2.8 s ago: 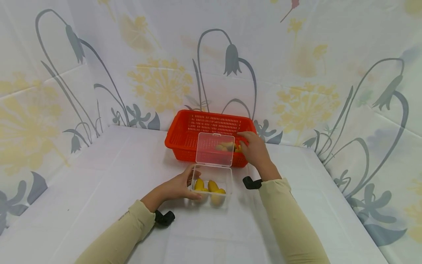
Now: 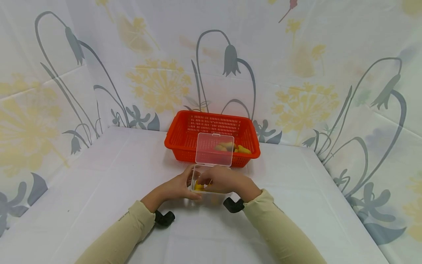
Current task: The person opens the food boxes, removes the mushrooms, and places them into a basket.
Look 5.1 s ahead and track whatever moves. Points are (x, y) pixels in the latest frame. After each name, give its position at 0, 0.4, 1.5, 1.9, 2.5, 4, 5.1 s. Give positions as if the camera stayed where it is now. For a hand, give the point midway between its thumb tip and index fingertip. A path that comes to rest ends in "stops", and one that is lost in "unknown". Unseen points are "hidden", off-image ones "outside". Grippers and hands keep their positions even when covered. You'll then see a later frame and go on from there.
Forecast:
yellow toy mushroom: (199, 188) (198, 188) (203, 185) (206, 180) (210, 169) (231, 127) (240, 132)
right hand: (201, 190) (197, 192) (204, 187) (209, 183) (213, 175) (234, 133) (240, 136)

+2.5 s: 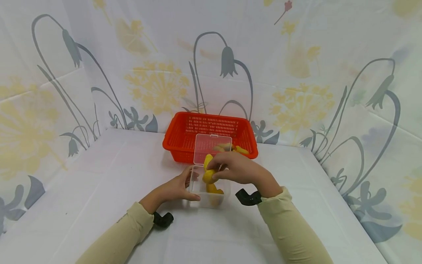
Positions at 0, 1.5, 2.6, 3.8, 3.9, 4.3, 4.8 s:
yellow toy mushroom: (208, 169) (229, 127) (237, 133) (238, 141) stops
right hand: (211, 175) (231, 133) (238, 137) (238, 141) (237, 142) (232, 148) (226, 158)

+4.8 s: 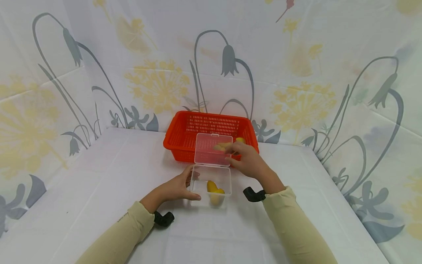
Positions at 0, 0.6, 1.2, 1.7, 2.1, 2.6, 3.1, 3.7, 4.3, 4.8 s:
yellow toy mushroom: (215, 191) (215, 191) (215, 191) (215, 191) (215, 193) (215, 192) (210, 185) (210, 184) (210, 181) (212, 171)
right hand: (227, 157) (219, 172) (214, 185) (213, 191) (213, 193) (213, 194) (212, 193) (212, 190) (214, 183) (216, 176)

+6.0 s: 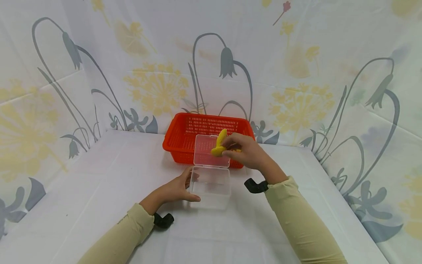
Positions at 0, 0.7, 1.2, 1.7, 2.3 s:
yellow toy mushroom: (220, 144) (229, 132) (235, 127) (239, 129) (232, 139)
right hand: (224, 150) (233, 137) (238, 130) (241, 132) (235, 140)

